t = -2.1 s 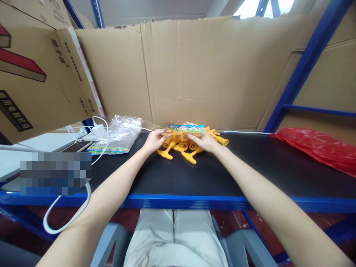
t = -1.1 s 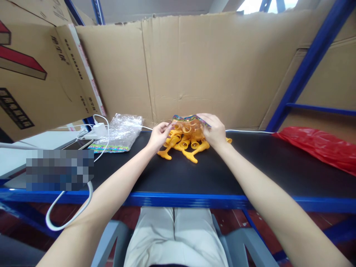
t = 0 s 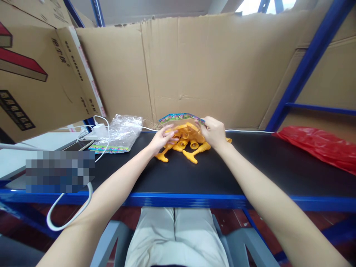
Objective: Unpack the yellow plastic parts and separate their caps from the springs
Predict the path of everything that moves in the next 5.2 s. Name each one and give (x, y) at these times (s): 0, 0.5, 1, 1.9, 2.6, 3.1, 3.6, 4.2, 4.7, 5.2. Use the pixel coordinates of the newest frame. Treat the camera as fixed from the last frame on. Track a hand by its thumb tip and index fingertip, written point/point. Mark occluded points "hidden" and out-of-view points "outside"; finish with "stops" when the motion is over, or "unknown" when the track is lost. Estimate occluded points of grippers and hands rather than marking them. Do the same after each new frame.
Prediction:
clear plastic bag with colorful header: (181, 126) (179, 127) (178, 125) (171, 93) (166, 109) (182, 125) (183, 124) (186, 122) (180, 133) (190, 120)
left hand: (176, 133)/(174, 125) (172, 128)/(173, 130) (173, 128)/(172, 121) (168, 123)/(156, 105) (159, 117)/(159, 121) (170, 127)/(170, 132) (165, 125)/(167, 129) (165, 123)/(163, 132) (161, 121)/(161, 128) (156, 120)/(158, 125)
right hand: (197, 121)/(195, 123) (191, 132)/(193, 128) (199, 123)/(197, 125) (195, 82)/(185, 74) (193, 122)/(187, 123) (194, 115)/(194, 120) (200, 114)/(199, 119) (205, 111)/(199, 117) (194, 117)/(192, 122) (209, 111)/(205, 117)

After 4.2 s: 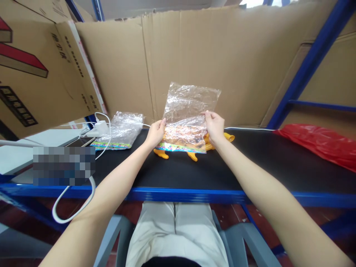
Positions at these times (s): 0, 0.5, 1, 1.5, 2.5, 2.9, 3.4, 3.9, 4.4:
clear plastic bag with colorful header: (187, 119) (181, 130) (191, 117) (189, 116) (190, 135) (185, 135) (180, 131) (178, 128) (189, 117)
left hand: (167, 120)/(165, 129) (162, 118)/(162, 125) (157, 117)/(159, 122) (179, 135)/(176, 140) (162, 121)/(162, 118) (170, 129)/(170, 122) (168, 131)/(167, 116) (165, 130)/(158, 113) (186, 148)/(189, 126)
right hand: (206, 108)/(201, 114) (196, 114)/(194, 119) (210, 108)/(206, 114) (205, 117)/(201, 117) (209, 116)/(204, 118) (203, 116)/(198, 119) (202, 115)/(196, 120) (195, 121)/(194, 123) (203, 116)/(201, 118)

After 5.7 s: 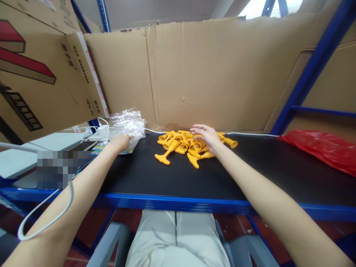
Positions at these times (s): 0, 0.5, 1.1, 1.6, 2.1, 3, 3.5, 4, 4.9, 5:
yellow T-handle with metal spring: (162, 159) (162, 159) (162, 159) (162, 159) (162, 159) (168, 133) (175, 137) (175, 136) (171, 134) (170, 134)
yellow plastic cap: (174, 145) (174, 145) (174, 145) (174, 145) (174, 145) (178, 129) (185, 134) (188, 132) stops
left hand: (133, 139)/(134, 138) (123, 150)/(123, 144) (126, 155)/(135, 147) (131, 146)/(134, 145) (149, 143)/(149, 142) (169, 136)/(171, 134) (177, 138)/(179, 137) (177, 138)/(178, 137) (172, 137)/(173, 125) (172, 137)/(172, 125)
right hand: (194, 129)/(194, 127) (193, 130)/(192, 128) (193, 131)/(192, 129) (193, 131)/(191, 129) (194, 132)/(193, 130) (188, 136)/(187, 128) (188, 131)/(187, 134) (189, 136)/(188, 129) (192, 129)/(192, 128) (192, 130)/(191, 128)

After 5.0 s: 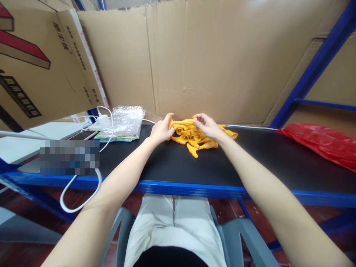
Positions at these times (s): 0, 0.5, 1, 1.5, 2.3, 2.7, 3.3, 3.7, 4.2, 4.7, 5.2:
right hand: (193, 120)/(192, 119) (192, 123)/(192, 117) (190, 123)/(190, 120) (189, 127)/(189, 122) (191, 124)/(188, 124) (188, 128)/(186, 123) (194, 124)/(188, 123) (188, 128)/(187, 122) (189, 127)/(188, 124) (195, 125)/(190, 124) (189, 129)/(187, 124)

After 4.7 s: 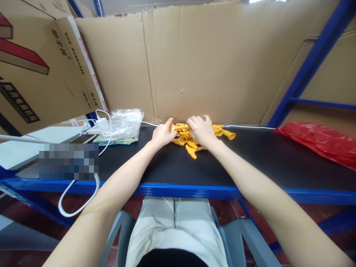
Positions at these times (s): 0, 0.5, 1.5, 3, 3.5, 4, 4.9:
yellow T-handle with metal spring: (172, 128) (172, 128) (159, 125) (151, 129) (147, 127) (145, 128) hidden
yellow plastic cap: (189, 128) (189, 128) (199, 119) (198, 120) (198, 119) (198, 120) (247, 115)
left hand: (176, 131)/(172, 119) (174, 132)/(172, 120) (161, 127)/(159, 117) (150, 139)/(149, 135) (149, 137)/(145, 135) (152, 136)/(148, 134) (155, 131)/(152, 128)
right hand: (193, 127)/(188, 125) (187, 131)/(185, 125) (198, 122)/(197, 118) (198, 124)/(196, 121) (197, 124)/(196, 121) (197, 124)/(196, 120) (247, 116)/(249, 111)

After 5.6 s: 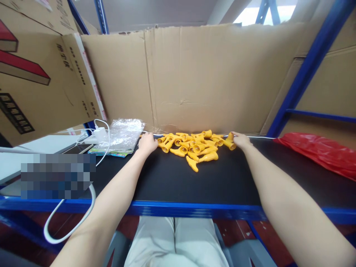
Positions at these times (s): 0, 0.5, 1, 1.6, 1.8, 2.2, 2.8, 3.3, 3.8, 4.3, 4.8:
yellow T-handled part with cap: (228, 144) (228, 144) (218, 138) (203, 129) (186, 138) (184, 139) stops
left hand: (154, 139)/(153, 137) (155, 139)/(154, 137) (159, 137)/(160, 134) (173, 137)/(175, 124) (176, 141)/(175, 127) (177, 143)/(175, 128) (175, 140)/(173, 127) stops
right hand: (233, 138)/(231, 133) (225, 132)/(224, 133) unknown

